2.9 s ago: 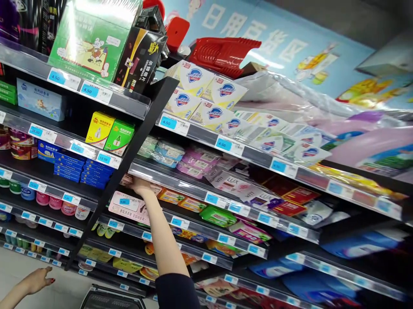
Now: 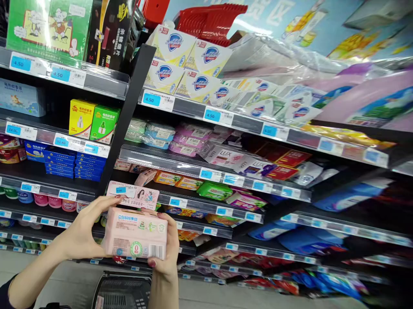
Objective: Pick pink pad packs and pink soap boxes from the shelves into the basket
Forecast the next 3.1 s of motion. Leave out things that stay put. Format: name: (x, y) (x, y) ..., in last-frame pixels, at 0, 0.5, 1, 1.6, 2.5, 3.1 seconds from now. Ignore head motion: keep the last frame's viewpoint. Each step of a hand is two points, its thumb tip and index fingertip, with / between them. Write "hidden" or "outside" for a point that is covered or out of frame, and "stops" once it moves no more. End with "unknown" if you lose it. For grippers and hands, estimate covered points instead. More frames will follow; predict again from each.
pink wrapped soap pack: (136, 235) (136, 236) (124, 228) (121, 230) (99, 227) (105, 226)
left hand: (120, 249)/(122, 200) (117, 252)/(120, 209) (134, 239)/(132, 207) (126, 240)/(124, 212) (108, 233)/(88, 207) (113, 240)/(113, 205)
right hand: (151, 257)/(156, 214) (152, 264)/(158, 215) (127, 224)/(117, 201) (125, 234)/(128, 214) (108, 216)/(101, 214) (115, 223)/(113, 218)

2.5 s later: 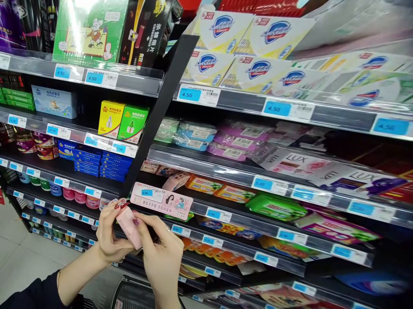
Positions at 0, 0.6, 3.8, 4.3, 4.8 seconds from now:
pink wrapped soap pack: (176, 181) (176, 181) (176, 181) (177, 177) (187, 191)
left hand: (138, 235)/(118, 205) (142, 244)/(144, 206) unknown
right hand: (138, 217)/(130, 214) (146, 226)/(144, 220) unknown

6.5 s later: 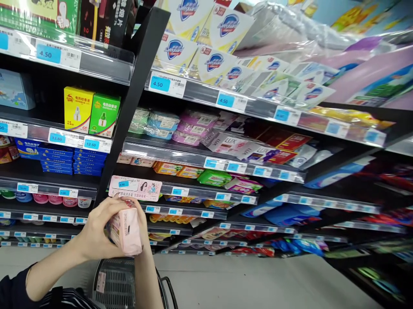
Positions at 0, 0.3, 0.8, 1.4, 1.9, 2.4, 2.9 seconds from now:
pink wrapped soap pack: (127, 230) (123, 226) (122, 224) (122, 225) (115, 227) (113, 230) (110, 237)
left hand: (132, 244)/(130, 209) (125, 230)/(125, 203) (129, 227)/(117, 202) (121, 243)/(113, 205) (113, 249)/(113, 219) (100, 248)/(109, 220) (102, 246)/(112, 221)
right hand: (135, 207)/(125, 201) (127, 236)/(133, 227) (141, 232)/(136, 239) (152, 202)/(147, 213) (131, 201)/(135, 208) (130, 212)/(135, 225) (130, 225)/(133, 237)

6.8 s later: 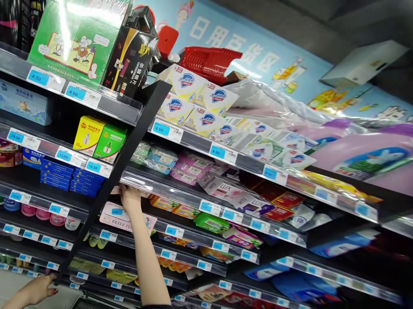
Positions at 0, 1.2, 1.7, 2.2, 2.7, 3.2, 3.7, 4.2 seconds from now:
pink wrapped soap pack: (118, 189) (126, 256) (142, 239) (133, 233) (127, 226) (125, 224) (124, 225) (126, 228)
left hand: (59, 289)/(64, 282) (131, 305)/(108, 214) (109, 251)/(110, 209) (114, 215)/(104, 223) (108, 203)/(98, 214) (104, 199)/(97, 212) (104, 199)/(96, 212) (118, 253)/(121, 195)
right hand: (124, 191)/(120, 185) (158, 272)/(138, 252) (160, 242)/(153, 234) (151, 230)/(145, 227) (144, 226)/(138, 221) (142, 224)/(134, 218) (142, 225)/(135, 221) (143, 226)/(136, 222)

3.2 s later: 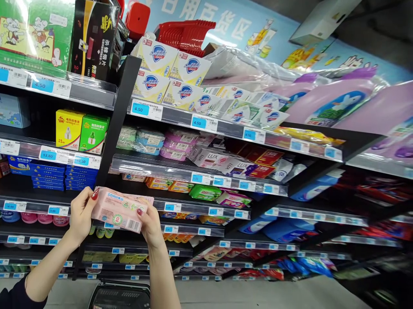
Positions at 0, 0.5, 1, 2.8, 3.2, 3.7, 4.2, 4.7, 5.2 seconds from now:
pink wrapped soap pack: (121, 211) (120, 212) (122, 215) (119, 219) (122, 221) (126, 216) (127, 225) (131, 223) (130, 221)
left hand: (96, 192)/(91, 206) (96, 192)/(91, 206) (117, 239)/(114, 184) unknown
right hand: (137, 208)/(130, 204) (137, 209)/(132, 206) (138, 209)/(132, 207) (146, 212)/(144, 221) (148, 212)/(144, 211) (137, 219)/(136, 228) (138, 220)/(140, 236) (156, 221)/(153, 211) (155, 218)/(148, 208)

